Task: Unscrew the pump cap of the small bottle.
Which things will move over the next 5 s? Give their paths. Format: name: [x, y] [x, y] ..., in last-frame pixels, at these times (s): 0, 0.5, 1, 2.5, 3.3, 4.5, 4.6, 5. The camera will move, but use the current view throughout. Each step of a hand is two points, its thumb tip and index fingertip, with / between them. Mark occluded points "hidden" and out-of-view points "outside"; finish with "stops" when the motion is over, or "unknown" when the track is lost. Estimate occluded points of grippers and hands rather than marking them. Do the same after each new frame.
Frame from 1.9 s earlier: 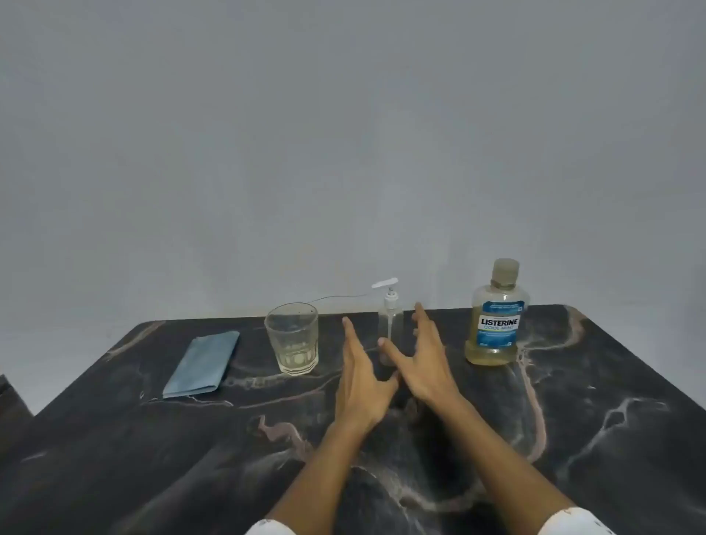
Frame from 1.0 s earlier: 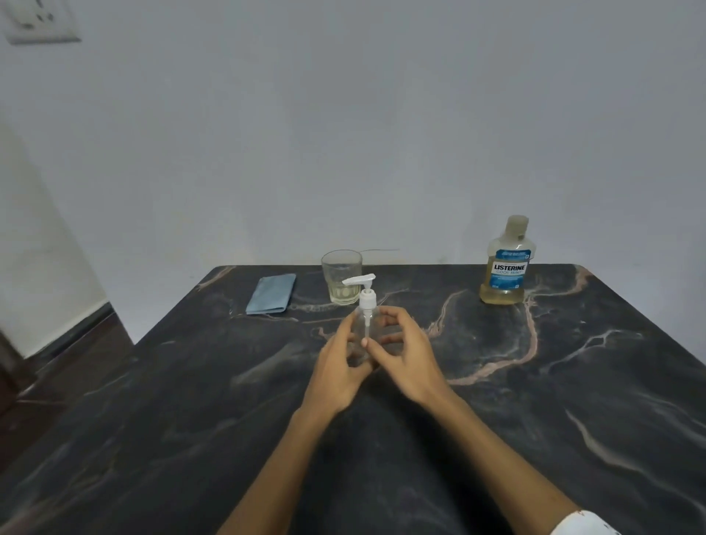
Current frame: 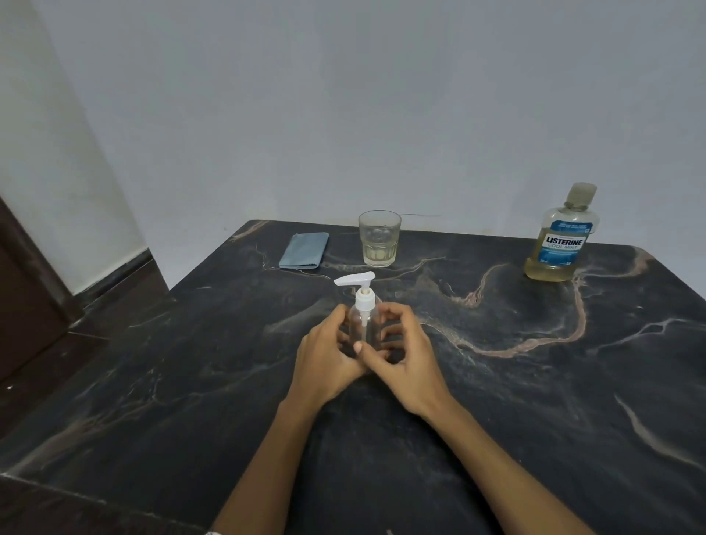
white pump cap with tube: [365, 299] [364, 299] [364, 298] [364, 298] [365, 296] [367, 289] stops
left hand: [389, 352]/[359, 329] [383, 347]/[364, 324] [376, 330]/[370, 307] [375, 336]/[373, 331] [369, 336]/[369, 338] [376, 326]/[372, 324] [374, 326]/[372, 322] [373, 333]/[371, 320]
right hand: [357, 345]/[373, 307] [359, 342]/[375, 302] [353, 295]/[369, 285] [372, 298]/[382, 288] [351, 302]/[370, 291] [371, 297]/[366, 278] [369, 294]/[364, 275] [369, 289]/[362, 272]

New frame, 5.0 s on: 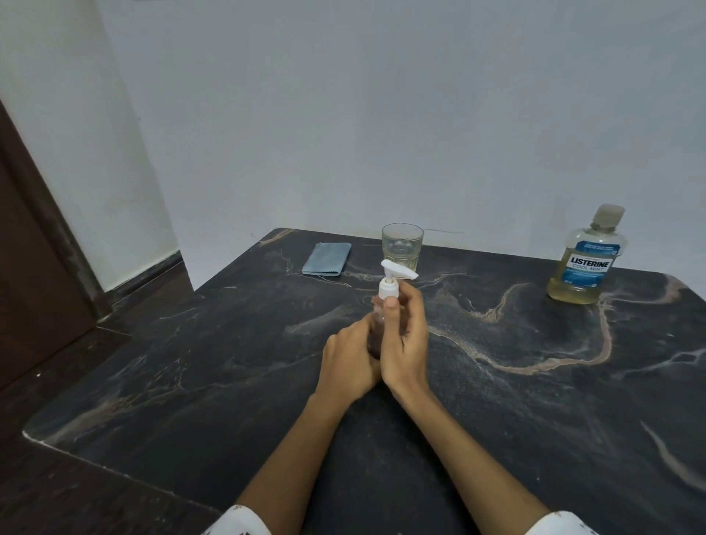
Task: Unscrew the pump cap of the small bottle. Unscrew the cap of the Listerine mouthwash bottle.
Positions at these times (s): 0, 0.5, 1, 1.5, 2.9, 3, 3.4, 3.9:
white pump cap with tube: [388, 289] [422, 239] [413, 216] [409, 273] [360, 320] [362, 318] stops
left hand: [392, 339]/[390, 327] [414, 357]/[390, 327] [412, 356]/[388, 330] [413, 361]/[387, 339] [414, 369]/[390, 330] [414, 369]/[390, 331] [417, 368]/[386, 329] [420, 374]/[385, 323]
right hand: [391, 294]/[385, 277] [424, 247]/[419, 233] [418, 222]/[410, 211] [422, 287]/[412, 261] [394, 320]/[381, 316] [395, 319]/[385, 317] [405, 319]/[393, 316] [402, 318]/[395, 302]

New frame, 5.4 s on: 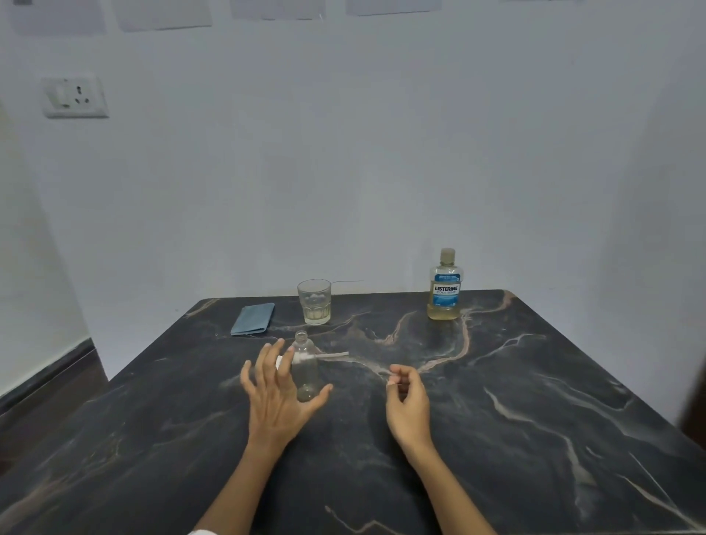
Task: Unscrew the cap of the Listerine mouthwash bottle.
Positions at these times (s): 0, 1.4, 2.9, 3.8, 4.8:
Listerine mouthwash bottle: [446, 291] [445, 288] [453, 347] [446, 345] [446, 343]
translucent mouthwash cap: [448, 256] [448, 255] [454, 300] stops
left hand: [330, 376]/[291, 345] [454, 305]/[424, 285] [435, 366]/[432, 332] [436, 371]/[434, 335] [436, 372]/[441, 338]
right hand: [394, 378]/[390, 368] [449, 301]/[452, 279] [465, 368]/[472, 331] [448, 291]/[469, 287] [447, 299]/[470, 287]

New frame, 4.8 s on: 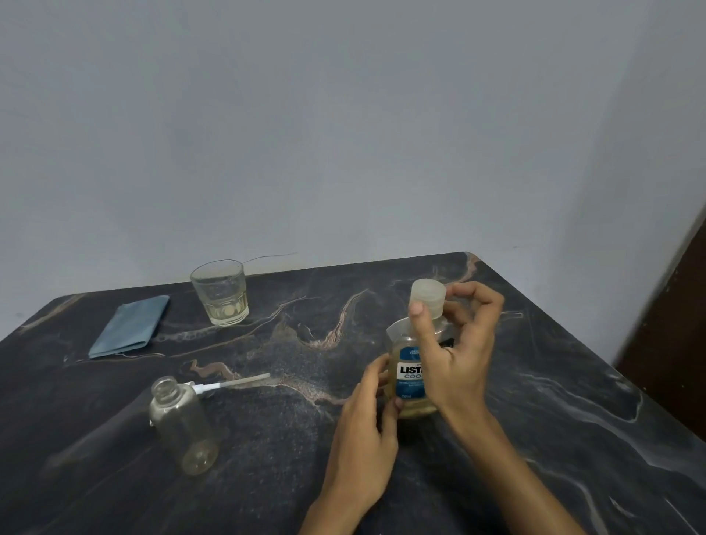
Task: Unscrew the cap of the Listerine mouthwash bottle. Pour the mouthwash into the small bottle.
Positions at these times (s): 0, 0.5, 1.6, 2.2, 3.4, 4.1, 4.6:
small clear plastic bottle: [184, 427] [184, 427] [184, 427] [184, 427] [184, 427] [184, 427] [202, 410]
Listerine mouthwash bottle: [414, 367] [413, 368] [422, 363] [420, 362] [421, 355] [442, 354] [452, 348]
translucent mouthwash cap: [427, 297] [426, 293] [507, 346] [521, 381] [530, 380] stops
left hand: [398, 398]/[405, 353] [400, 399]/[403, 354] [398, 396]/[411, 357] [399, 397]/[408, 359] [402, 400]/[407, 356] [230, 356]/[109, 392] [224, 394]/[182, 399]
right hand: [415, 302]/[454, 283] [413, 303]/[458, 276] [488, 340]/[490, 337] [492, 367]/[518, 352] [378, 351]/[444, 305] [402, 344]/[466, 304] [409, 341]/[478, 303]

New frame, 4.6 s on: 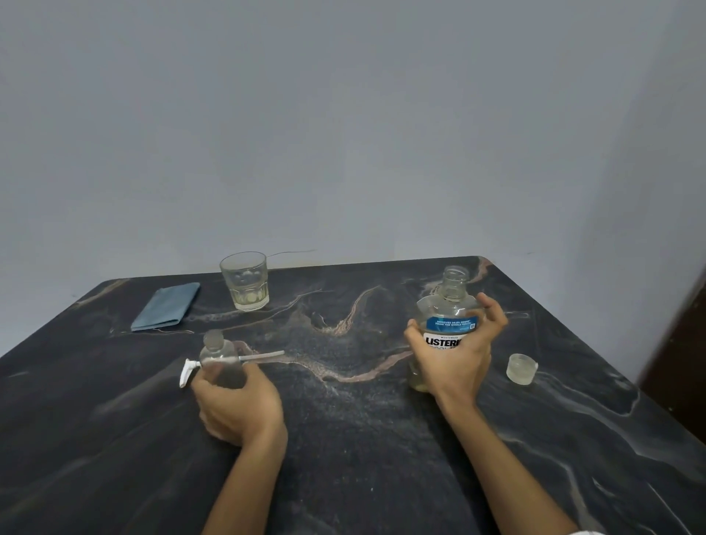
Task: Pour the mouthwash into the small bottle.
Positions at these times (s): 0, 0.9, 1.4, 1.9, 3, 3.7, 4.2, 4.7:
small clear plastic bottle: [224, 375] [374, 360] [385, 360] stops
Listerine mouthwash bottle: [448, 332] [451, 312] [457, 308] [454, 303] [455, 316] [458, 313] stops
left hand: [243, 363]/[208, 364] [418, 381]/[386, 345] [424, 378]/[384, 333] [426, 380]/[398, 351] [426, 387]/[401, 337] [425, 386]/[400, 338] stops
right hand: [409, 324]/[474, 292] [417, 324]/[461, 269] [424, 318]/[459, 269] [419, 311]/[450, 263] [419, 340]/[435, 285] [427, 341]/[436, 282] stops

